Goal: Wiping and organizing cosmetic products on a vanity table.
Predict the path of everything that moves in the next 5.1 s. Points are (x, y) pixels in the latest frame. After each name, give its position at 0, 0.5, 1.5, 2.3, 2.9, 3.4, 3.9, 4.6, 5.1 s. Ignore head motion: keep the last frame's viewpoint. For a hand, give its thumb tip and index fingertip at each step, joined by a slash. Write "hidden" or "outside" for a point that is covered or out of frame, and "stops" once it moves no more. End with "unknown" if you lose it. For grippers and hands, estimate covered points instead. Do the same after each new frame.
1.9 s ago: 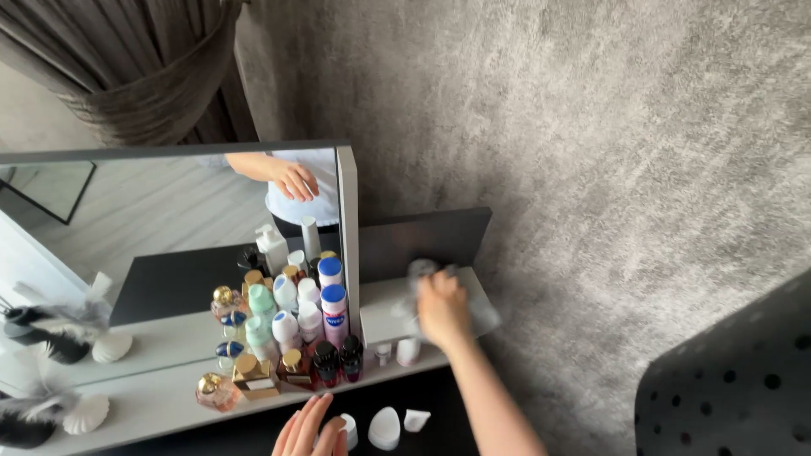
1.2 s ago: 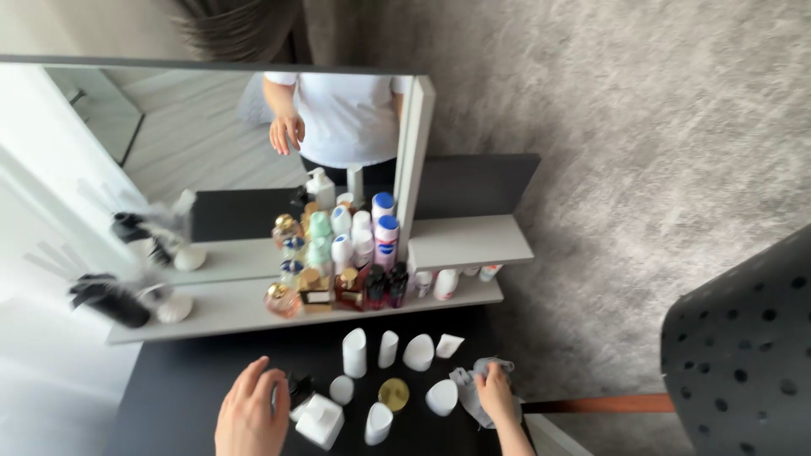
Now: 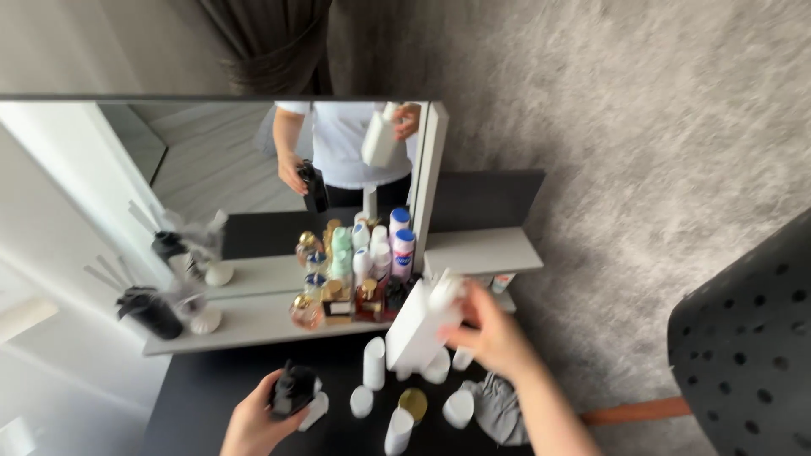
white pump bottle: (419, 324) (444, 226) (443, 218) stops
black pump bottle: (291, 391) (359, 348) (471, 224) (477, 213) stops
tall white bottle: (374, 364) (374, 364) (374, 364) (375, 363) (386, 284) (516, 199) stops
tall white bottle: (398, 432) (398, 432) (398, 432) (398, 432) (462, 338) (545, 208) (529, 209) (533, 203) (533, 203)
left hand: (307, 408)/(287, 371) (374, 369)/(348, 319) (409, 270)/(402, 249) (385, 375)/(377, 351) (402, 297)/(393, 272) (529, 211)/(515, 172) (513, 189)/(517, 162) (448, 307)/(450, 295) (412, 362)/(409, 335)
right hand: (439, 334)/(450, 279) (449, 223)/(453, 190) (466, 236)/(479, 214) (415, 398)/(413, 371) (442, 358)/(451, 329) (532, 225)/(538, 208) (514, 233)/(521, 213) (487, 326)/(508, 305) (449, 425)/(444, 392)

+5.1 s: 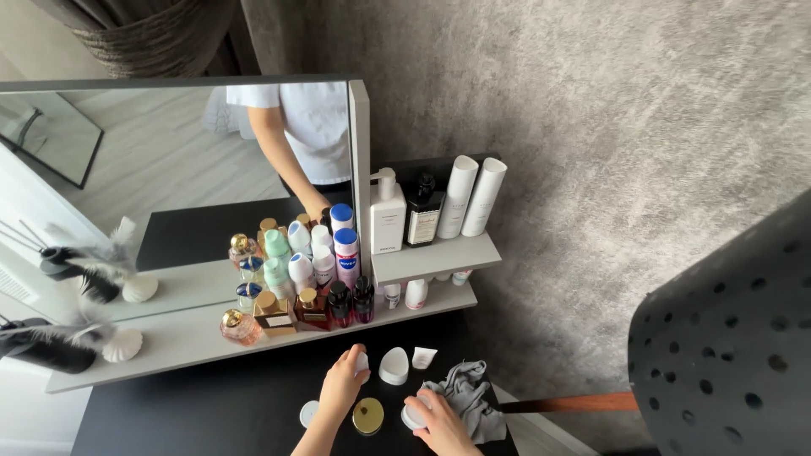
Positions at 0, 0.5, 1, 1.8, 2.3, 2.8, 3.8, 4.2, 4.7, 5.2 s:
slim white bottle: (361, 362) (364, 309) (443, 229) (451, 220) (443, 230) stops
rounded white cream jar: (414, 413) (485, 261) (471, 245) (472, 241) (472, 241) (472, 241) (519, 219) (482, 229) (476, 226) (475, 221)
rounded white cream jar: (394, 366) (394, 366) (394, 366) (394, 366) (394, 367) (390, 367) (484, 250) (475, 253) (470, 250) (464, 251)
left hand: (369, 375)/(364, 345) (380, 322)/(366, 294) (448, 246)/(443, 213) (441, 229)/(453, 199) (339, 384)/(332, 356) (393, 402)/(379, 340) (498, 265)/(470, 232) (480, 263)/(459, 236) (465, 262)/(454, 246) (425, 291)/(420, 280)
right hand: (415, 435)/(408, 400) (483, 279)/(494, 245) (476, 257)/(470, 234) (478, 273)/(493, 252) (397, 394)/(391, 358) (388, 387)/(387, 339) (506, 240)/(532, 207) (474, 248)/(495, 213) (476, 247)/(489, 221) (478, 243)/(484, 221)

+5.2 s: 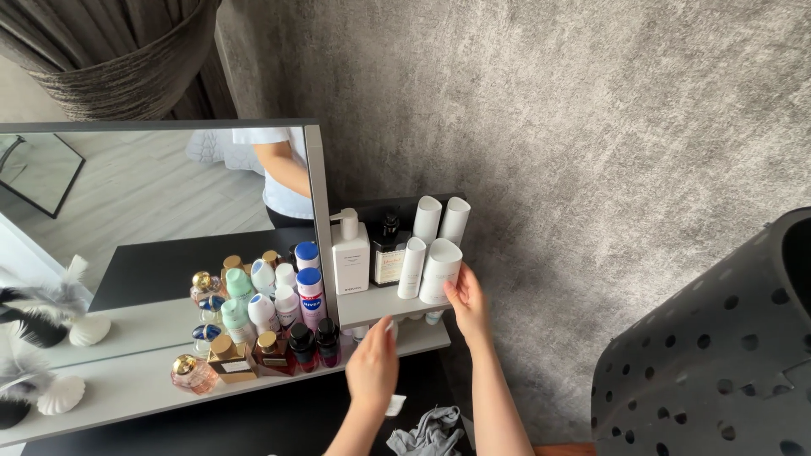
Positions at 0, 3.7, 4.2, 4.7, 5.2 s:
slim white bottle: (412, 267) (412, 267) (402, 280) (483, 263) (464, 269)
right hand: (446, 282)/(454, 259) (460, 269)/(481, 246) (390, 288)/(402, 269) (477, 260)/(497, 240) (459, 264)/(474, 242)

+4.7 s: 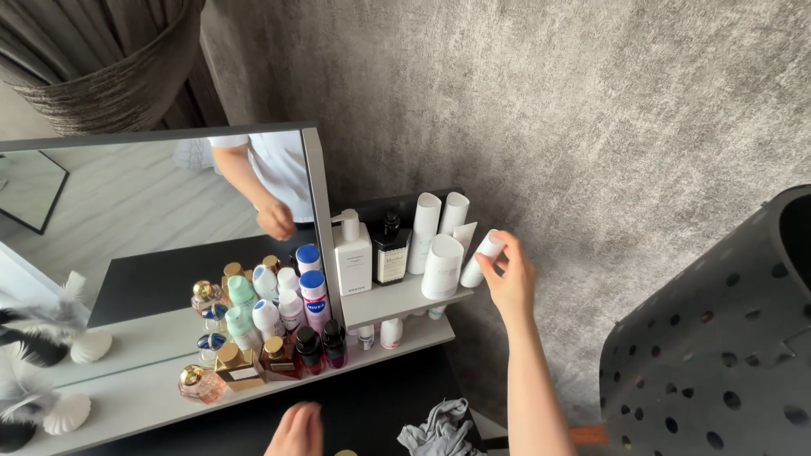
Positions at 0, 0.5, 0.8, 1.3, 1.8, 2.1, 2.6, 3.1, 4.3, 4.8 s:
gray cleaning cloth: (440, 431) (440, 431) (440, 431) (440, 431) (440, 431) (440, 431) (440, 431) (440, 431) (429, 442) (417, 426)
slim white bottle: (482, 258) (463, 266) (466, 265) (464, 262) (464, 262) (462, 266) stops
gold-lidded jar: (346, 453) (346, 453) (346, 453) (346, 453) (346, 453) (346, 453) (346, 453) outside (359, 309) (359, 309)
small round white-lidded jar: hidden hidden hidden hidden hidden hidden hidden outside (354, 285) (354, 285)
left hand: (315, 413)/(315, 407) (441, 316)/(411, 275) (451, 302)/(414, 267) (447, 299)/(412, 270) (446, 297)/(408, 269) (443, 293)/(409, 270) (322, 439)/(297, 412) outside/(306, 440) (366, 297)/(342, 267) (340, 362)/(319, 336)
right hand: (476, 256)/(495, 235) (459, 261)/(472, 238) (460, 275)/(484, 240) (455, 287)/(466, 256) (455, 289)/(464, 263) (457, 292)/(465, 269) outside/(371, 417) outside/(348, 438) (427, 427)/(449, 394) (429, 419)/(434, 409)

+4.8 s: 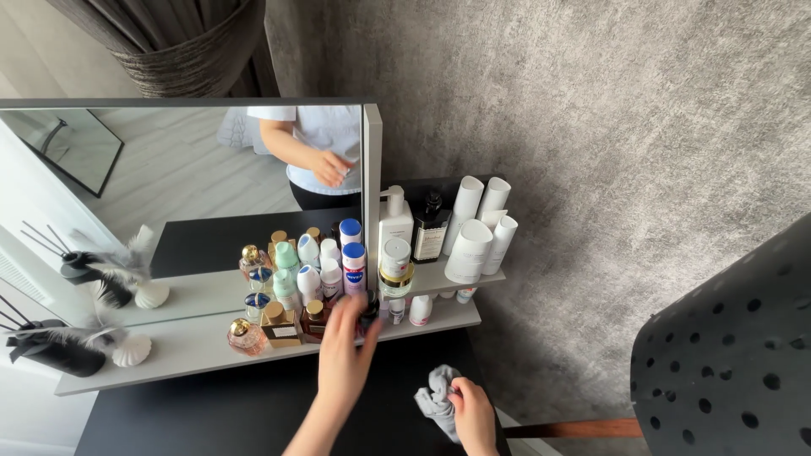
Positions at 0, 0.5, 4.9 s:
gray cleaning cloth: (438, 399) (391, 442) (310, 373)
left hand: (378, 323)/(361, 298) (408, 423)/(370, 373) (384, 404)/(376, 398)
right hand: (450, 394)/(455, 385) (442, 391)/(420, 378) (389, 327)/(409, 311)

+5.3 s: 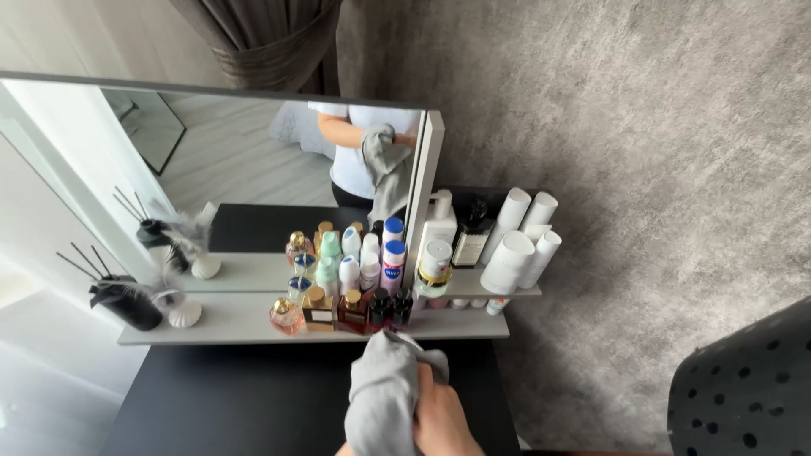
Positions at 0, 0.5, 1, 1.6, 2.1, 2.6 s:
gray cleaning cloth: (384, 393) (371, 434) (359, 448) (327, 436) (361, 428) (391, 422)
small Nivea roll-on with white cap: (415, 344) (395, 375) (394, 432) (431, 403) (435, 395) (435, 395)
small white tube with orange and teal label: (497, 305) (497, 305) (497, 305) (497, 305) (496, 304) (406, 340)
left hand: (396, 366)/(389, 358) (416, 455)/(396, 436) outside/(369, 451) outside/(306, 455) unknown
right hand: (405, 392)/(418, 358) (420, 407)/(414, 409) (389, 433)/(404, 422) (423, 411)/(432, 393) (480, 304)/(502, 298) (401, 409)/(407, 377)

